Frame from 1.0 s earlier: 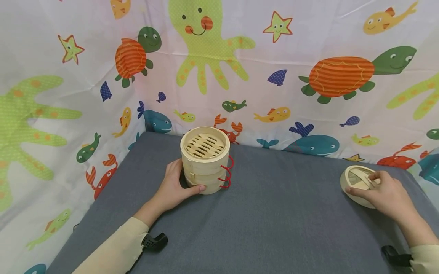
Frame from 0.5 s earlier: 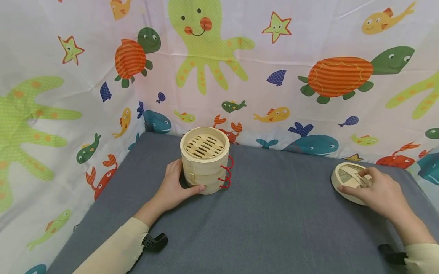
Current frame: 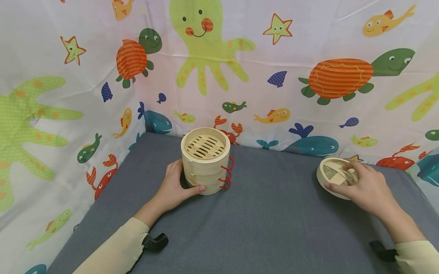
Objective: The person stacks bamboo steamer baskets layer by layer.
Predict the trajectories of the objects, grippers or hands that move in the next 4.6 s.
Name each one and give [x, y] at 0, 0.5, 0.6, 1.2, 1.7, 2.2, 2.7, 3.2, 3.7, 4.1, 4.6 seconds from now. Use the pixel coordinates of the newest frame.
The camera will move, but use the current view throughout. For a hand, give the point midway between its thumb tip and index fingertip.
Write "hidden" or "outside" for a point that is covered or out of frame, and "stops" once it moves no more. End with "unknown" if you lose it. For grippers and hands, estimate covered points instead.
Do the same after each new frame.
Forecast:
round bamboo steamer lid: [338, 177] [327, 172] [327, 169] [311, 164] [298, 159] [282, 154] [270, 148] [259, 144] [253, 144] [246, 145] [240, 143]
right hand: [334, 176] [324, 171] [323, 170] [307, 166] [295, 162] [278, 157] [266, 153] [257, 149] [250, 148] [244, 149] [237, 147]

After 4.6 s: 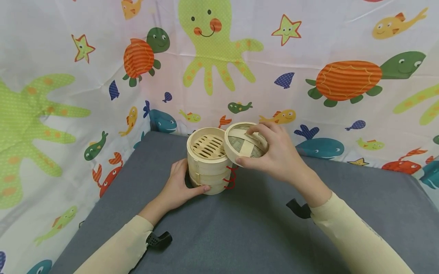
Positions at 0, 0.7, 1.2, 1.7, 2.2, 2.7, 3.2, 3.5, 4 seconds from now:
round bamboo steamer lid: [246, 143] [237, 141] [232, 139] [224, 138] [217, 136] [211, 138] [208, 140] stops
right hand: [244, 147] [234, 145] [229, 143] [222, 142] [215, 140] [210, 141] [207, 144] stops

